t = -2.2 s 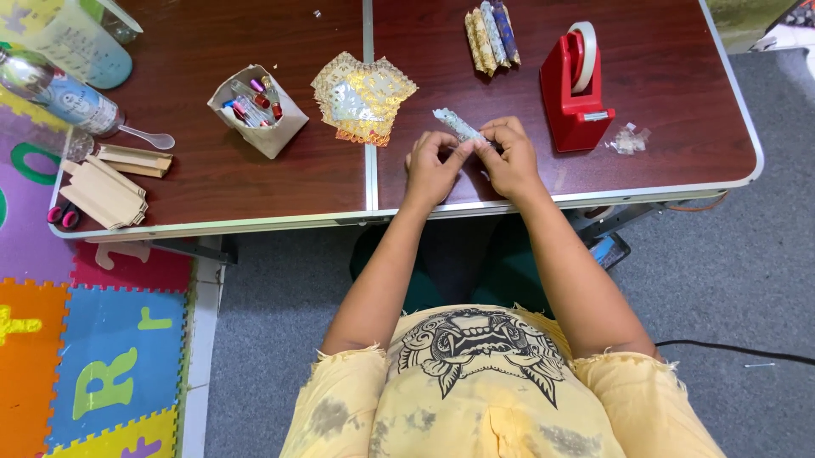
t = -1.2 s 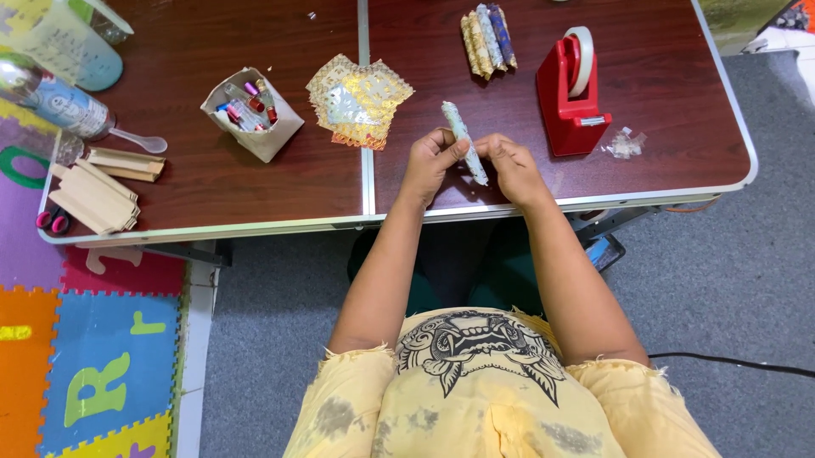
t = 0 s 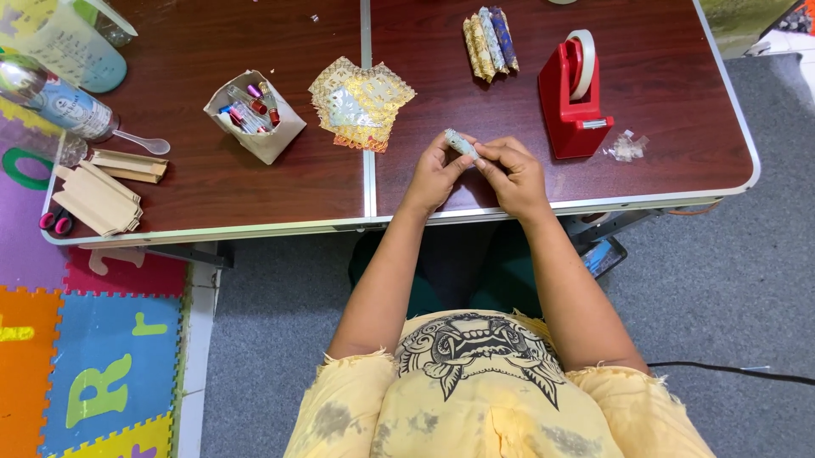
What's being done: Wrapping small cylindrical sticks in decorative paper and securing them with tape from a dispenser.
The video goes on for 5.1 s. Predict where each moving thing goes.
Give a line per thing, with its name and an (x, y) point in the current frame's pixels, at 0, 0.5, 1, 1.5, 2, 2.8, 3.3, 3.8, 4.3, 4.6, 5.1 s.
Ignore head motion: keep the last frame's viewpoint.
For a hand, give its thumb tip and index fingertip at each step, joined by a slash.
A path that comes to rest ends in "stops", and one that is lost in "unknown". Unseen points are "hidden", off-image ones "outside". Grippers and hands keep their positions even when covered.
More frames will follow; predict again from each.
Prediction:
stick wrapped in pale blue patterned paper: (463, 148) (464, 148) (467, 161) (468, 167) (475, 154) stops
left hand: (474, 156)/(473, 138) (478, 159)/(471, 142) (445, 138)/(471, 148) (468, 160)/(466, 155) (472, 168)/(474, 147) (474, 165)/(474, 146) stops
right hand: (476, 161)/(474, 147) (475, 161)/(475, 149) (479, 159)/(476, 154) (476, 165)/(470, 159) (493, 159)/(493, 140) (481, 159)/(487, 165) (563, 120)/(563, 130) (591, 100)/(593, 105) (595, 108)/(603, 111) (608, 122)/(608, 128) (584, 151)/(589, 159)

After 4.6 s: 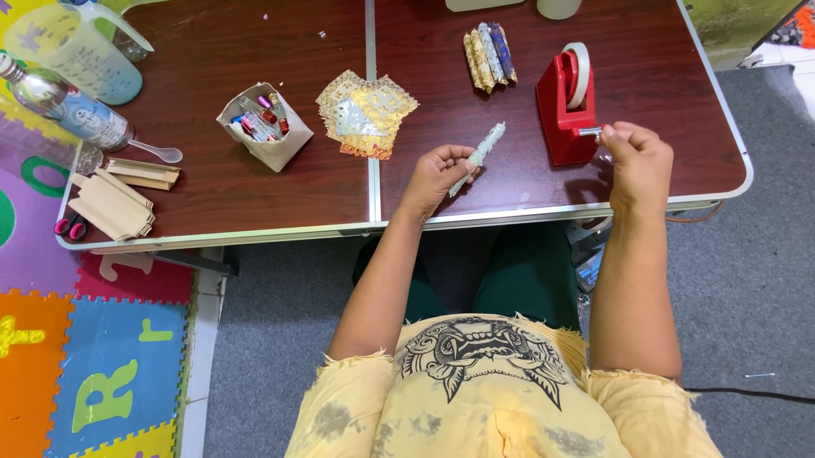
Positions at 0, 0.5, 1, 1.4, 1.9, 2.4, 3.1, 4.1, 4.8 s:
right hand: (604, 130)/(604, 136) (582, 158)/(588, 166) (514, 161)/(541, 143) (483, 159)/(520, 140) (483, 168)/(488, 174) (480, 169)/(489, 176) (480, 169)/(489, 175) (474, 173)/(483, 176) (472, 182)/(492, 140)

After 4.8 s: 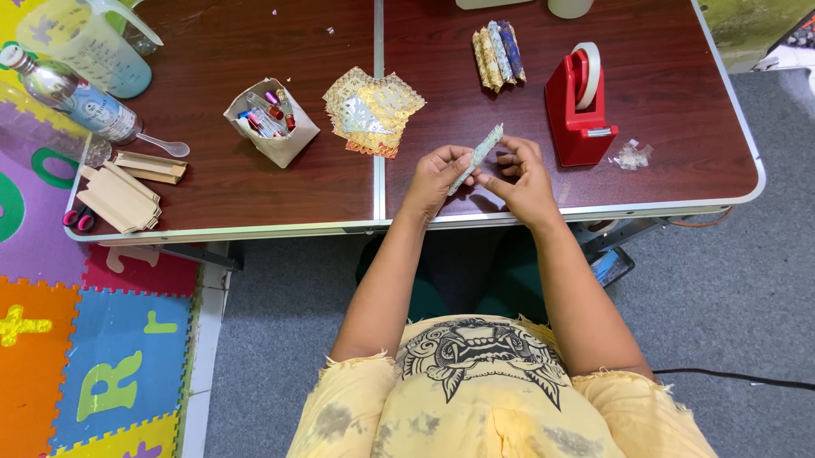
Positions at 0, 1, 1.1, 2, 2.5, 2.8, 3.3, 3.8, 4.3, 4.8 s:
left hand: (472, 159)/(476, 151) (480, 167)/(483, 154) (478, 168)/(480, 153) (476, 167)/(478, 144) (479, 168)/(481, 145) stops
right hand: (478, 181)/(499, 140) (495, 164)/(498, 167) (498, 163)/(501, 166) (500, 164)/(505, 155) (498, 165)/(504, 155) (493, 167)/(498, 156) stops

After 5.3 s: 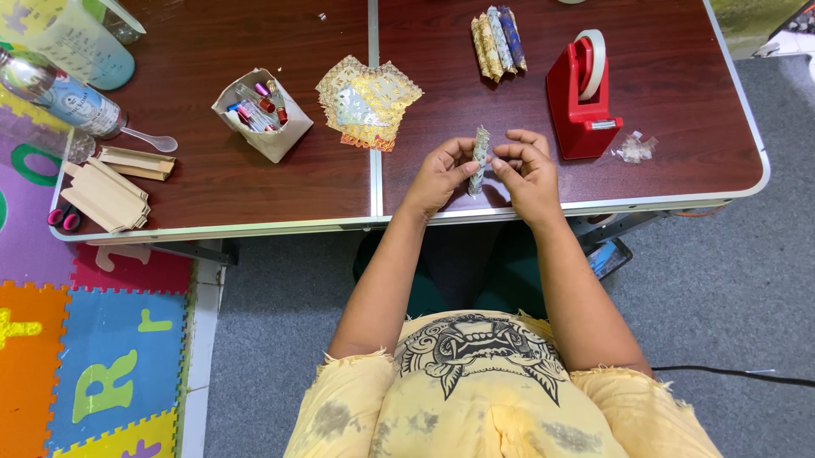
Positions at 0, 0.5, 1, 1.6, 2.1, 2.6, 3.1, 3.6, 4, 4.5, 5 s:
stick wrapped in pale blue patterned paper: (479, 160) (480, 163) (481, 160) (477, 160) (475, 159) (468, 155) (465, 158) stops
left hand: (482, 166)/(485, 142) (482, 167)/(485, 143) (480, 161)/(478, 136) (483, 166)/(480, 146) (480, 164)/(477, 138) (475, 164)/(465, 126) (470, 160)/(461, 128) (465, 153)/(461, 133) stops
right hand: (492, 162)/(496, 149) (495, 160)/(496, 161) (493, 158)/(494, 160) (491, 159)/(493, 161) (480, 169)/(484, 161) (474, 174)/(480, 166) (484, 168)/(483, 169) (489, 167)/(484, 161) (481, 179)/(478, 162) stops

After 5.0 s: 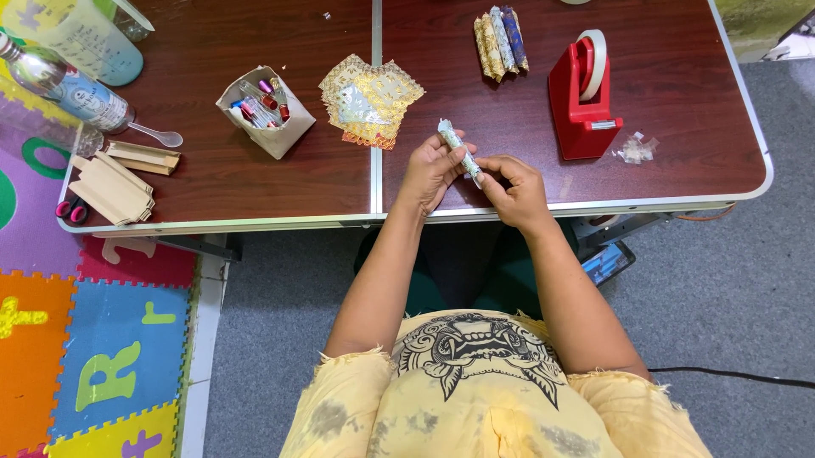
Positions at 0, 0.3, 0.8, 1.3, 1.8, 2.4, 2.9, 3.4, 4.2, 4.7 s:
stick wrapped in pale blue patterned paper: (461, 151) (462, 151) (462, 153) (463, 156) (480, 169) (486, 162) (475, 144) (470, 61) (474, 43) (471, 47)
left hand: (465, 150)/(461, 133) (466, 149)/(463, 133) (467, 150)/(462, 133) (481, 163)/(473, 146) (486, 173)/(488, 155) (492, 168)/(479, 150) (481, 156)/(465, 138) (480, 77)/(462, 67) (482, 68)/(473, 53) (439, 85)/(430, 76)
right hand: (477, 173)/(474, 161) (479, 172)/(473, 161) (480, 173)/(474, 162) (477, 175)/(484, 144) (479, 172)/(474, 145) (486, 162)/(479, 145) (497, 169)/(512, 124) (511, 170)/(517, 163) stops

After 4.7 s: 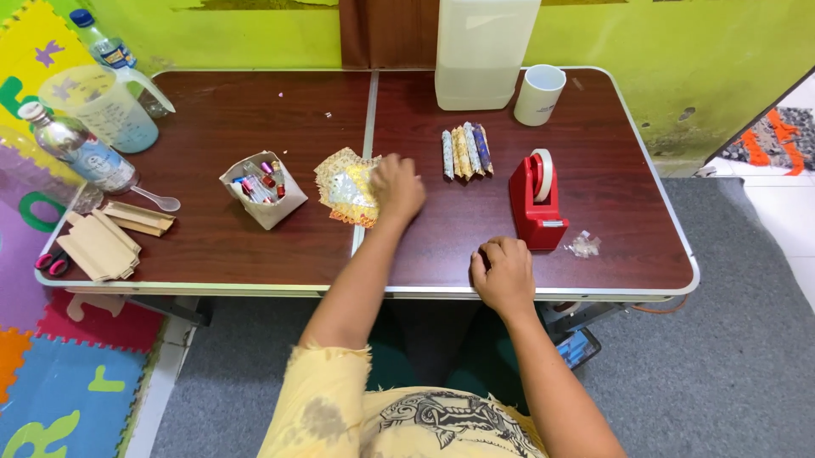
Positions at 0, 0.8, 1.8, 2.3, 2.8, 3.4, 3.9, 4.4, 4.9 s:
gold paper square with cream back and zigzag edges: (371, 181) (408, 190) (432, 246) stops
small clear tube with red cap: hidden hidden hidden hidden hidden hidden (269, 176) (356, 202) (433, 248)
left hand: (418, 181)/(410, 173) (380, 169)/(391, 176) (438, 274)/(428, 252) (435, 270)/(413, 247) (434, 271)/(409, 244) (303, 202)/(309, 190) (262, 192)/(274, 173) (347, 195)/(342, 189) (423, 244)/(419, 239)
right hand: (476, 255)/(482, 252) (474, 255)/(483, 250) (449, 272)/(455, 250) (450, 273)/(460, 252) (449, 272)/(461, 252) (449, 271)/(469, 247) (449, 271)/(467, 247) (456, 269)/(466, 243) (443, 260)/(441, 245)

